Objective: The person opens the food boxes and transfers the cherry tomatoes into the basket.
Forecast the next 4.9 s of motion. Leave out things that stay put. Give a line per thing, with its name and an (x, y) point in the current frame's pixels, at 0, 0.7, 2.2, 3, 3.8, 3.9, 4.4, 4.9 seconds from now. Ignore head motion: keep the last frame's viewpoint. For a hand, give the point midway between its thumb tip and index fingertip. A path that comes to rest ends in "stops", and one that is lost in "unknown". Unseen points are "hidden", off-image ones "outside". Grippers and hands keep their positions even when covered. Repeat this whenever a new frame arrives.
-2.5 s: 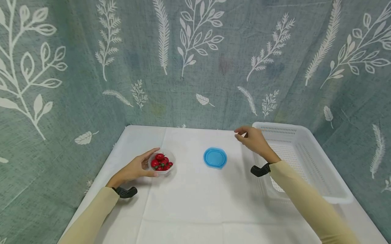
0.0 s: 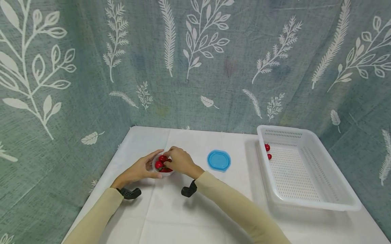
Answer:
oval red cherry tomato: (163, 159) (161, 160) (160, 161) (165, 164) (177, 150) (181, 148) (200, 144) (219, 141)
right hand: (157, 159) (156, 160) (157, 169) (157, 165) (169, 152) (173, 150) (191, 146) (210, 142)

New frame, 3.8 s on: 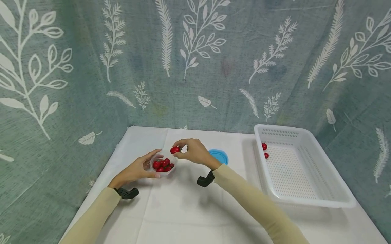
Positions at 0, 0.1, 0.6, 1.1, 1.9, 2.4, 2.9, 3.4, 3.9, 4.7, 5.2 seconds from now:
oval red cherry tomato: (175, 150) (178, 148) (197, 144) (216, 140) (248, 138) (262, 138) (272, 140) (273, 146) (275, 148) (272, 154) (272, 154)
right hand: (167, 151) (170, 150) (189, 145) (207, 142) (240, 140) (253, 139) (263, 141) (265, 147) (267, 149) (250, 138) (230, 139)

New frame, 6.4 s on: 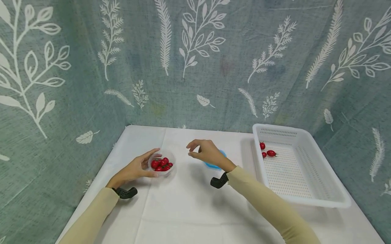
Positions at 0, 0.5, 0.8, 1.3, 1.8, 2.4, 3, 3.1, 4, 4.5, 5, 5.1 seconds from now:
plump red cherry tomato: hidden hidden hidden hidden hidden (162, 165) (164, 167) (164, 166) (180, 154) (194, 149) (209, 144) (212, 144)
right hand: (180, 151) (162, 160) (159, 165) (160, 170) (156, 170) (155, 170) (157, 169) (157, 168) (173, 155) (186, 151) (201, 146) (205, 145)

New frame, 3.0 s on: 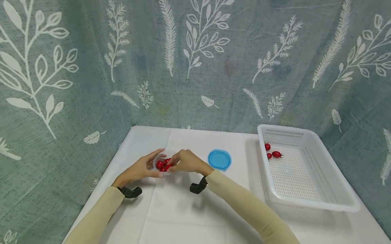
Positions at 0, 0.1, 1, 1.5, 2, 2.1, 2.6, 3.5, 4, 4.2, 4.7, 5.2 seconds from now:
plump red cherry tomato: (168, 167) (169, 166) (184, 155) (198, 149) (213, 145) (216, 145) (232, 143) (257, 140) (268, 140) (272, 140) (281, 144) (282, 147)
right hand: (161, 169) (162, 168) (177, 155) (190, 151) (205, 146) (209, 146) (223, 144) (249, 142) (260, 141) (264, 141) (272, 144) (275, 148)

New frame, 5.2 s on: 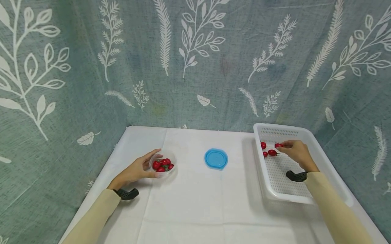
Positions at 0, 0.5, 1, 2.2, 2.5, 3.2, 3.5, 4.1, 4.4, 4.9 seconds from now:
plump red cherry tomato: (278, 146) (280, 150) (281, 156) stops
right hand: (271, 147) (273, 152) (278, 154) (238, 136) (224, 137) (190, 146) (176, 153) (157, 168) (155, 171) (153, 169)

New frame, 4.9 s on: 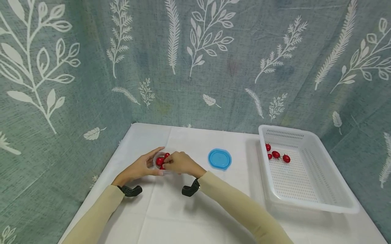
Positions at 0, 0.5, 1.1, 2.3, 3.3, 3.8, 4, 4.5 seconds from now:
red cherry tomato with green stem: (159, 161) (160, 162) (160, 164) (166, 160) (185, 148) (202, 141) (208, 141) (227, 140)
right hand: (157, 166) (154, 165) (153, 166) (155, 162) (175, 149) (193, 142) (199, 142) (218, 140)

